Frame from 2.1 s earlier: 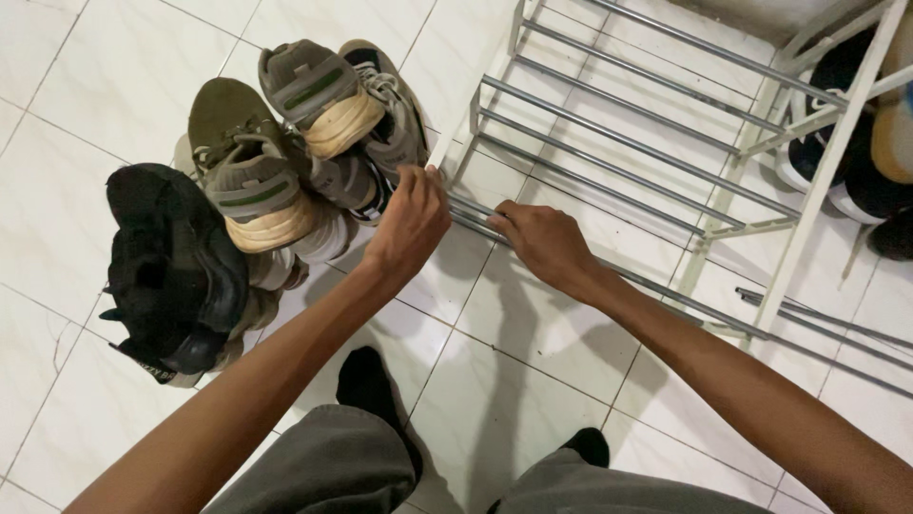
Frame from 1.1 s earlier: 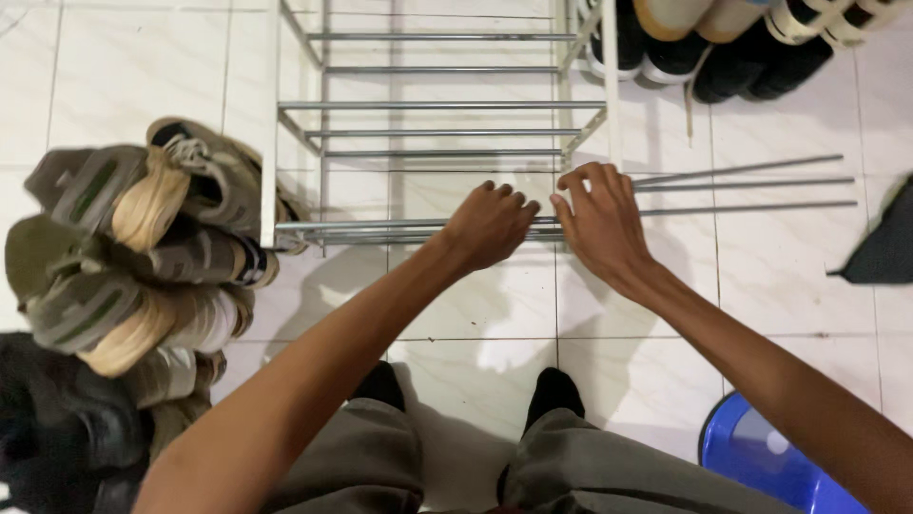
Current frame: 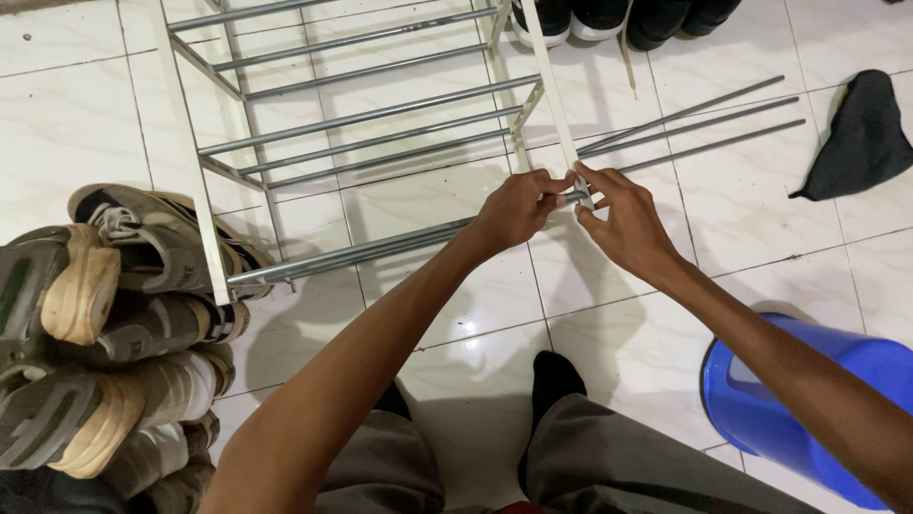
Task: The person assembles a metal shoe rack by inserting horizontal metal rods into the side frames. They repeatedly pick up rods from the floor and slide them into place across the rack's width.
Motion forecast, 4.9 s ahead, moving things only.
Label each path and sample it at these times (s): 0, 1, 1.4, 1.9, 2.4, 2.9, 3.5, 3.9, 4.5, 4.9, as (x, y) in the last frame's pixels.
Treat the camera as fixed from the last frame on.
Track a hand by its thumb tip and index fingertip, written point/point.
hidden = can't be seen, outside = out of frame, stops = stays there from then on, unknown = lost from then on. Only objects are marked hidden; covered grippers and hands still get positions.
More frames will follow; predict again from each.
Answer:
left hand: (554, 196)/(575, 179) (549, 207)/(571, 187) (548, 208)/(572, 182) (547, 209)/(574, 180) (550, 206)/(574, 179) (546, 205)/(557, 171) (534, 213)/(513, 211) (534, 216)/(504, 225) (459, 237)/(451, 220) (424, 243)/(414, 234)
right hand: (580, 211)/(576, 163) (580, 214)/(569, 163) (581, 220)/(571, 166) (584, 217)/(571, 161) (583, 219)/(569, 162) (570, 217)/(570, 161) (575, 189)/(571, 152) (569, 191)/(569, 156) (471, 240)/(467, 201) (446, 246)/(435, 225)

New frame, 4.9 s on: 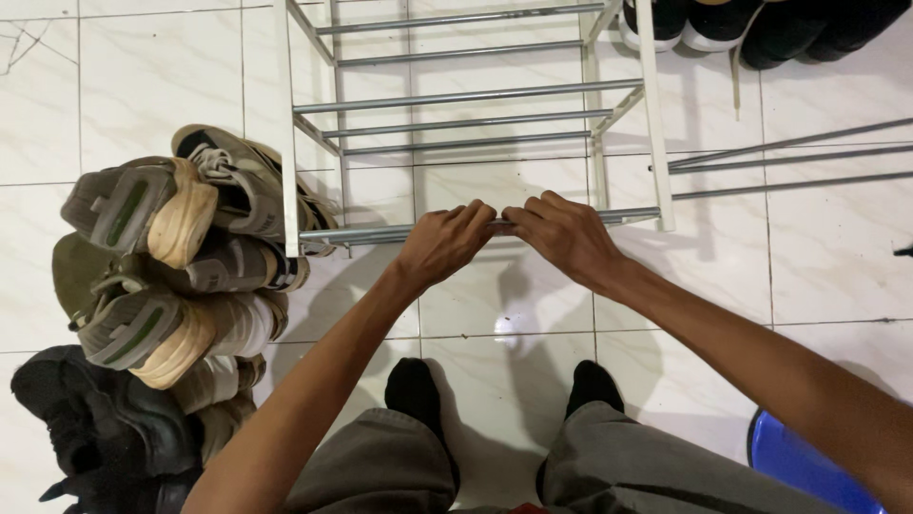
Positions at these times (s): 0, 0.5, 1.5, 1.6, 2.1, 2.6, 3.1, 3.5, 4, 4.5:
gray metal rod: (479, 224) (467, 215) (479, 211) (483, 210) (479, 203) (478, 208) (473, 199) (476, 206) (477, 206) (474, 213)
left hand: (491, 227)/(484, 218) (493, 214)/(482, 207) (495, 210)/(479, 212) (496, 210)/(478, 214) (483, 215)/(476, 204) (489, 216)/(474, 216) (485, 212)/(479, 199) (485, 215)/(476, 209) (493, 214)/(477, 211) (529, 219)/(516, 208)
right hand: (515, 233)/(508, 211) (502, 221)/(497, 215) (502, 223)/(495, 218) (502, 215)/(497, 217) (511, 212)/(515, 201) (509, 214)/(517, 220) (505, 218)/(503, 195) (508, 218)/(503, 202) (504, 213)/(508, 215) (588, 183)/(589, 173)

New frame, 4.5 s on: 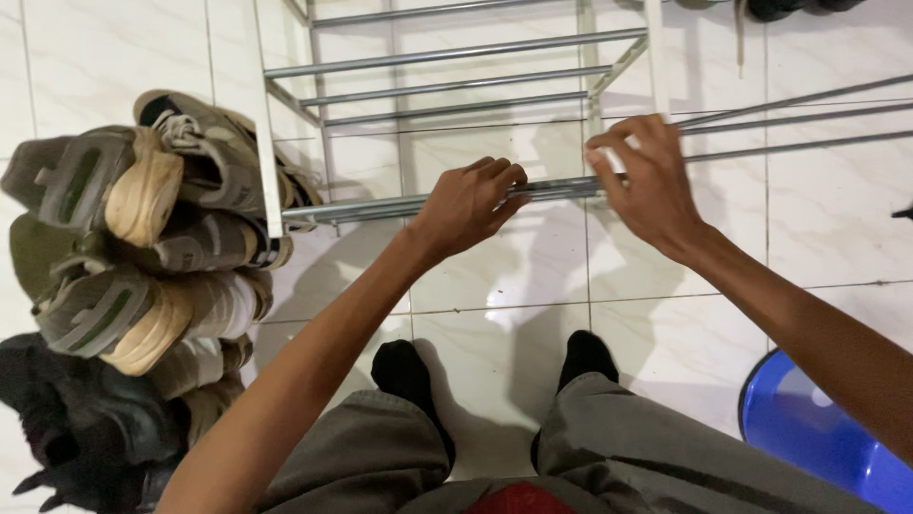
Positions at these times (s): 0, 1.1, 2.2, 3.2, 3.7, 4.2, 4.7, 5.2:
white shoe rack with metal bars: (456, 63) (460, 62) (451, 63) (437, 77) (437, 77) (437, 77) (437, 77) (386, 80)
gray metal rod: (471, 194) (465, 205) (453, 208) (436, 222) stops
gray metal rod: (796, 147) (796, 147) (796, 147) (796, 147) (796, 147) (797, 156) (827, 145) (738, 109)
left hand: (527, 200)/(514, 188) (567, 201)/(545, 196) (572, 185)/(526, 213) (638, 148)/(613, 155) (677, 169)/(679, 125) (663, 159)/(683, 133) (588, 111)/(628, 74) (418, 60)/(409, 35)
right hand: (590, 162)/(591, 151) (640, 89)/(621, 96) (621, 102)/(615, 104) (664, 146)/(669, 146) (688, 188)/(679, 163) (681, 183)/(674, 165) (732, 156)/(713, 125) (626, 92)/(592, 56)

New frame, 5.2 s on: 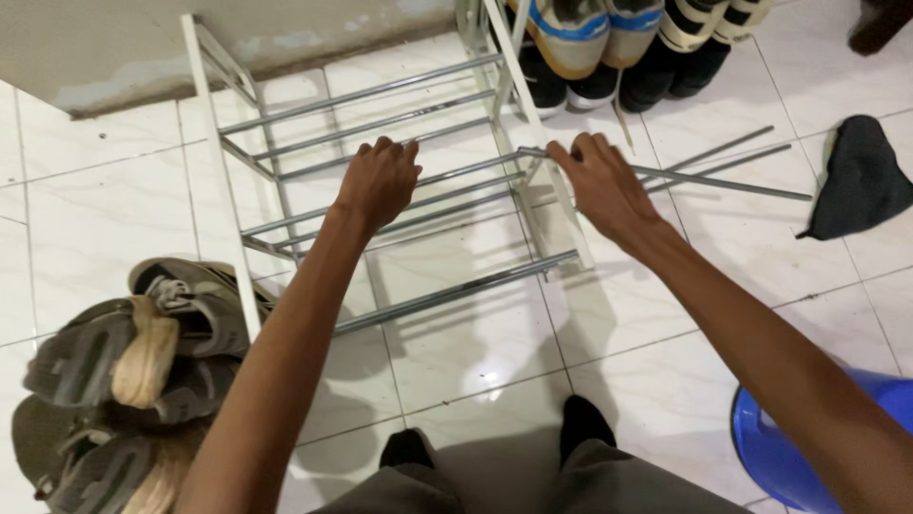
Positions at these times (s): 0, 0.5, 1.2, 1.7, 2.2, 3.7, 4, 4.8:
white shoe rack with metal bars: (392, 188) (400, 197) (439, 193) (452, 229) (468, 267) (492, 313) (492, 316) (479, 269)
gray metal rod: (666, 174) (548, 162) (477, 179) (510, 242) (511, 270) (541, 219) (519, 207) (455, 131)
left hand: (417, 170)/(407, 154) (336, 175)/(321, 156) (298, 211)/(284, 168) (298, 203)/(280, 157) (303, 198)/(293, 178) (305, 206)/(290, 171) (304, 204)/(277, 162) (300, 200)/(273, 150)
right hand: (582, 173)/(552, 152) (437, 173)/(413, 160) (396, 205)/(374, 189) (397, 233)/(394, 224) (402, 258)/(399, 252) (412, 218)/(399, 205) (404, 223)/(391, 212) (362, 183)/(350, 181)

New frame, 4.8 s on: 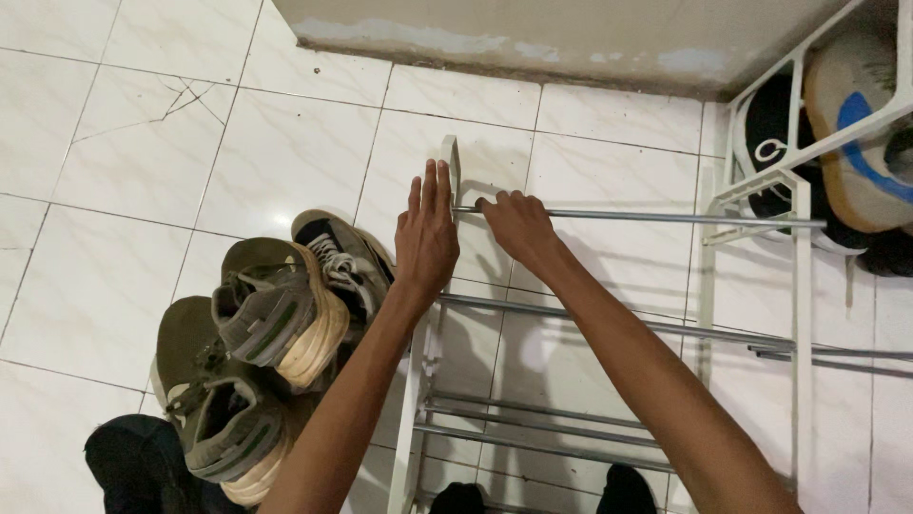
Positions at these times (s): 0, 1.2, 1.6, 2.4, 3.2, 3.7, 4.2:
white shoe rack with metal bars: (606, 378) (602, 358) (598, 352) (606, 342) (606, 344) (596, 351) (598, 345)
gray metal rod: (641, 217) (603, 230) (596, 241) (591, 226) stops
left hand: (439, 221)/(437, 164) (429, 221)/(436, 163) (440, 212)/(434, 162) (437, 200)/(414, 167) (522, 275)/(510, 249) (504, 252)/(492, 253) (493, 256)/(481, 258)
right hand: (499, 216)/(486, 207) (492, 211)/(482, 204) (482, 217)/(474, 212) (484, 213)/(479, 213) (487, 213)/(491, 206) (489, 220)/(501, 221) (494, 216)/(489, 210)

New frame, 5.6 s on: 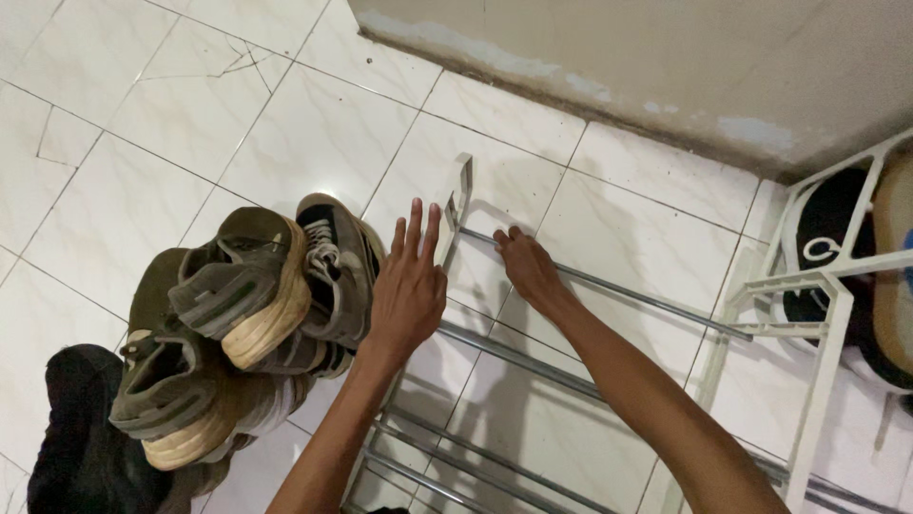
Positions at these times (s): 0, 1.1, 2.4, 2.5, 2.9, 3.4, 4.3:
left hand: (433, 268)/(426, 207) (448, 215)/(432, 191) (493, 273)/(458, 232) (496, 279)/(465, 236) (499, 278)/(486, 246) (502, 288)/(489, 260) (498, 275)/(475, 242)

